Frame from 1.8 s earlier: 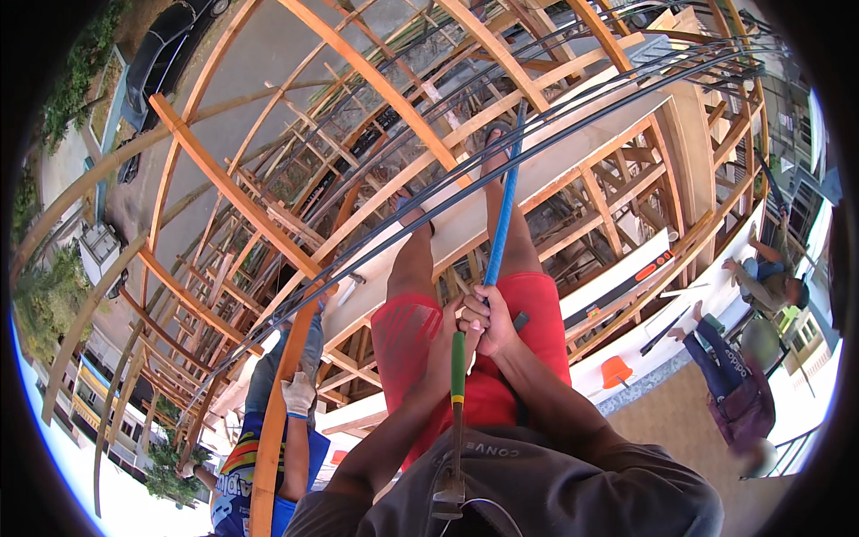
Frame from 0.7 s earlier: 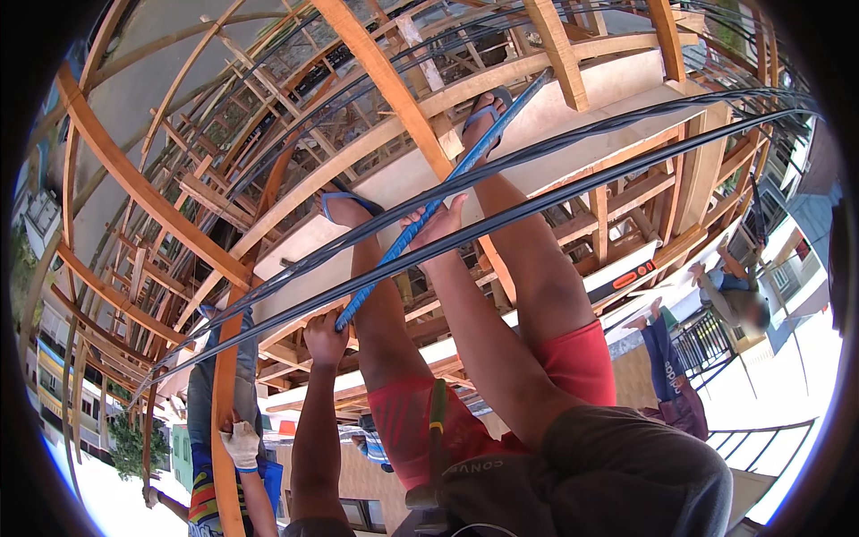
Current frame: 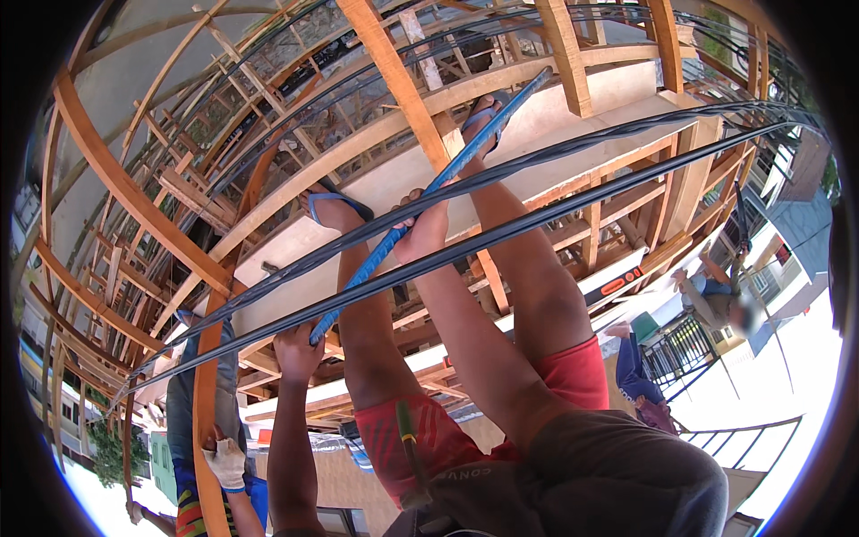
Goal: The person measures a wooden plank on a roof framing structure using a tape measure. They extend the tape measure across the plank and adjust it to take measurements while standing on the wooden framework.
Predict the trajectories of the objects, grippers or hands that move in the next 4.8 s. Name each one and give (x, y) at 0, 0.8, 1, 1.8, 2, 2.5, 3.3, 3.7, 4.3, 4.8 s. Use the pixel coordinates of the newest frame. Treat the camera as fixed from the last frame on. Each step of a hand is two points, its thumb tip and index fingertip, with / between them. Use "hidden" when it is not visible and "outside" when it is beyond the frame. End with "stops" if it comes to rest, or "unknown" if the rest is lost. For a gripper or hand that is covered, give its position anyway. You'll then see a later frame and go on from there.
blue rebar crowbar: (419, 209) (423, 203) (423, 196) (428, 189) (445, 197) (431, 181) (418, 168) (440, 202) (448, 292) (396, 497)
left hand: (318, 336)/(312, 329) (302, 351)/(300, 341) (305, 347)/(302, 336) (315, 341)/(310, 333) (334, 375)/(323, 381) (324, 333)/(314, 331) (294, 306)/(288, 309) (337, 352)/(326, 356) (365, 454)/(353, 458) outside
right hand: (454, 184)/(416, 205) (436, 198)/(405, 217) (443, 189)/(410, 210) (463, 169)/(423, 189) (484, 165)/(444, 185) (459, 166)/(425, 183) (404, 149)/(412, 171) (460, 153)/(451, 181) (456, 228)/(460, 234) (386, 432)/(391, 417)

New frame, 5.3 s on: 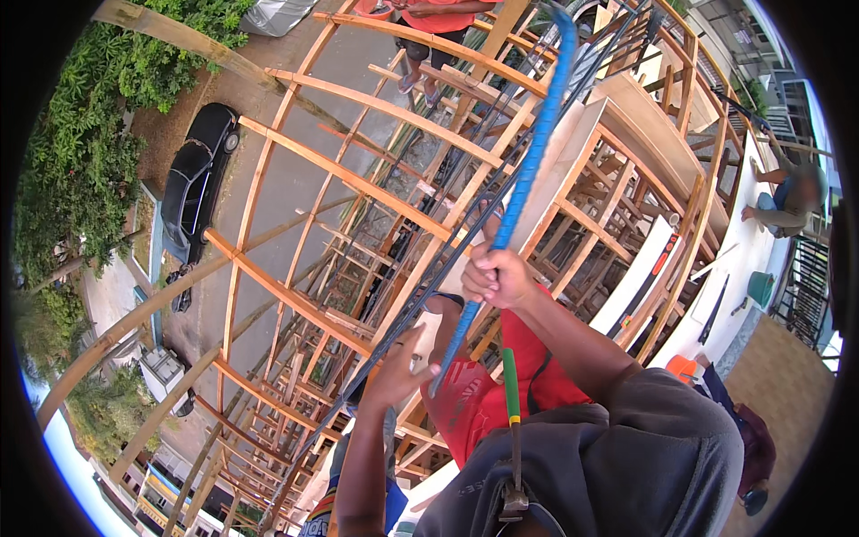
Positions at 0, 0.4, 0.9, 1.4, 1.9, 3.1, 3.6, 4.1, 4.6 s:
blue rebar crowbar: (515, 208) (519, 306) (492, 267) (505, 252) (515, 257) (449, 258) (468, 242) (434, 312) (562, 204)
left hand: (436, 363)/(423, 325) (506, 384)/(498, 386) (509, 309)/(512, 312) (530, 325)/(530, 330) (550, 316)/(549, 323) (420, 309)/(421, 282) (443, 297)/(410, 282) (379, 401)/(383, 395) (436, 382)/(433, 376)
right hand: (483, 261)/(496, 274) (526, 268)/(526, 276) (493, 229)/(488, 237) (501, 224)/(499, 233) (504, 231)/(504, 237) (458, 213)/(461, 218) (463, 192)/(470, 196) (422, 250)/(425, 260) (547, 140)/(550, 153)

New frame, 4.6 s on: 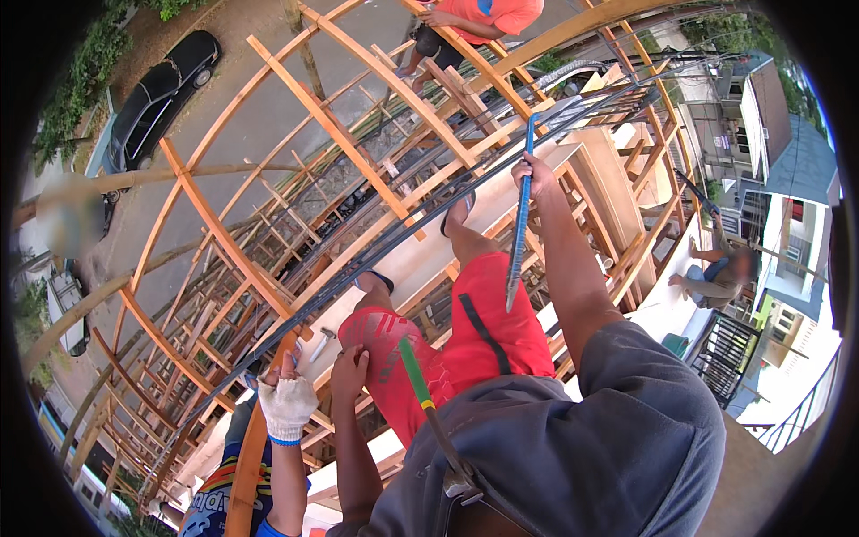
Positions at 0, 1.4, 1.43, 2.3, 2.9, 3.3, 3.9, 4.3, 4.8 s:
blue rebar crowbar: (522, 208) (493, 179) (492, 177) (573, 112) (569, 113) (569, 109) (580, 114) stops
left hand: (365, 353)/(360, 348) (525, 133)/(545, 149) (523, 126)/(544, 150) (646, 98)/(632, 96) (633, 99)/(627, 101) (633, 93)/(627, 94) (645, 104)/(641, 103) (652, 109)/(645, 106) (647, 101)/(642, 99)
right hand: (525, 151)/(526, 161) (493, 135)/(494, 137) (494, 133)/(495, 135) (537, 121)/(536, 121) (525, 120)/(529, 121) (533, 120)/(536, 120) (542, 121)/(541, 123) stops

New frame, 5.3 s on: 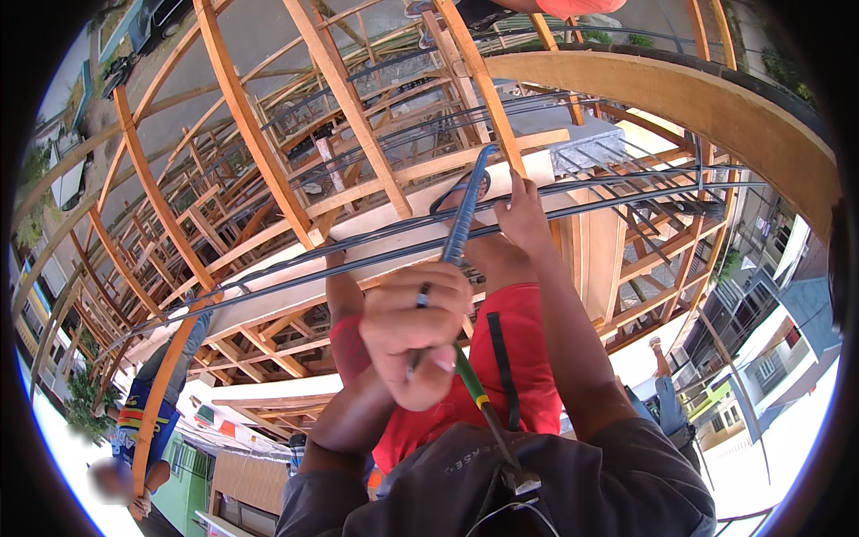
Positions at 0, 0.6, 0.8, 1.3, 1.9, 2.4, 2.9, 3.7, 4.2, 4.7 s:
blue rebar crowbar: (460, 228) (101, 170) (208, 174) (330, 241) (359, 198) (372, 213) (373, 182) (374, 150) (383, 175) (389, 189)
left hand: (466, 341)/(437, 348) (201, 264)/(169, 210) (217, 321)/(210, 300) (258, 301)/(268, 302) (279, 229)/(279, 236) (293, 250)/(294, 258) (280, 204)/(273, 216) (267, 161)/(259, 170) (275, 204)/(271, 217) (279, 236)/(274, 250)
right hand: (496, 197)/(514, 174) (124, 218)/(146, 228) (151, 244)/(161, 270) (401, 187)/(377, 195) (436, 171)/(410, 170) (441, 183)/(412, 187) (447, 160)/(418, 158) (445, 139)/(420, 140) (448, 152)/(425, 156) (456, 159)/(435, 163)

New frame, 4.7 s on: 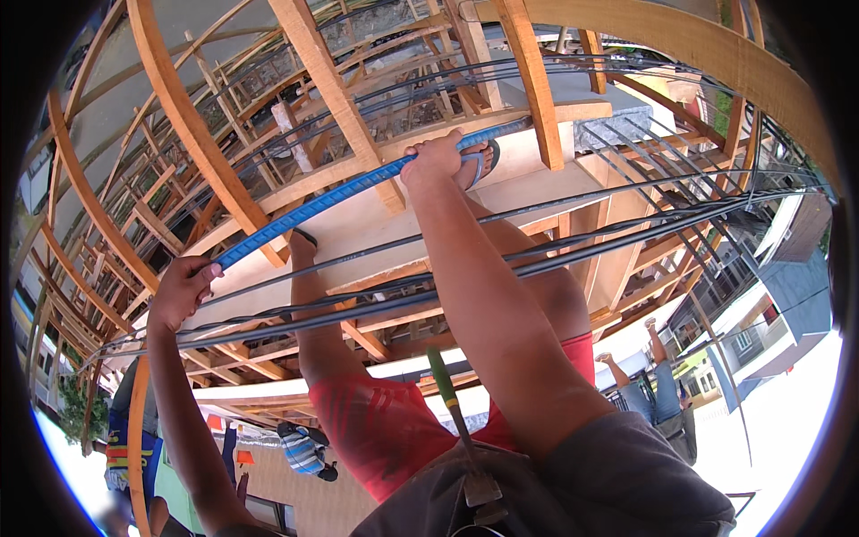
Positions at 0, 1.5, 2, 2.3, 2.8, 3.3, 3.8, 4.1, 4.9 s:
blue rebar crowbar: (369, 179) (328, 192) (337, 170) (327, 179) (308, 188) (319, 199) (354, 343) (320, 186) (316, 202)
left hand: (219, 265)/(217, 282) (210, 211)/(238, 218) (148, 240)/(167, 273) (155, 248)/(178, 276) (153, 253)/(171, 280) (183, 236)/(201, 276) (277, 521)/(299, 509) (148, 236)/(174, 276) (190, 240)/(207, 277)
right hand: (462, 131)/(433, 136) (377, 146)/(388, 133) (242, 235)/(253, 224) (242, 239)/(255, 227) (230, 243)/(240, 235) (265, 243)/(277, 231) (369, 369)/(362, 362) (247, 237)/(256, 227) (273, 242)/(281, 232)

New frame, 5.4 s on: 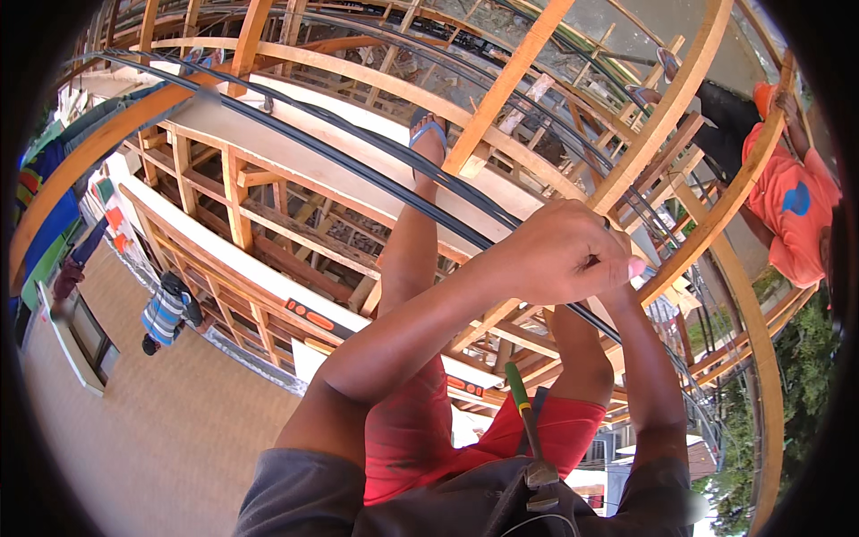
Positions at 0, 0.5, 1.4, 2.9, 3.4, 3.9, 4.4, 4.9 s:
blue rebar crowbar: (611, 235) (566, 209) (716, 388) (590, 202) (591, 213) (586, 205) (697, 356) (697, 339)
left hand: (633, 273)/(587, 275) (565, 182)/(532, 209) (723, 471)/(707, 473) (510, 89)/(496, 146) (479, 81)/(463, 153) (486, 72)/(469, 124) (733, 433)/(715, 437) (738, 303)/(682, 341)
right hand: (564, 245)/(574, 241) (545, 194)/(547, 189) (659, 375)/(671, 372) (572, 207)/(578, 207) (562, 206)/(567, 205) (561, 198)/(567, 201) (662, 304)/(668, 311) (698, 362)/(724, 352)

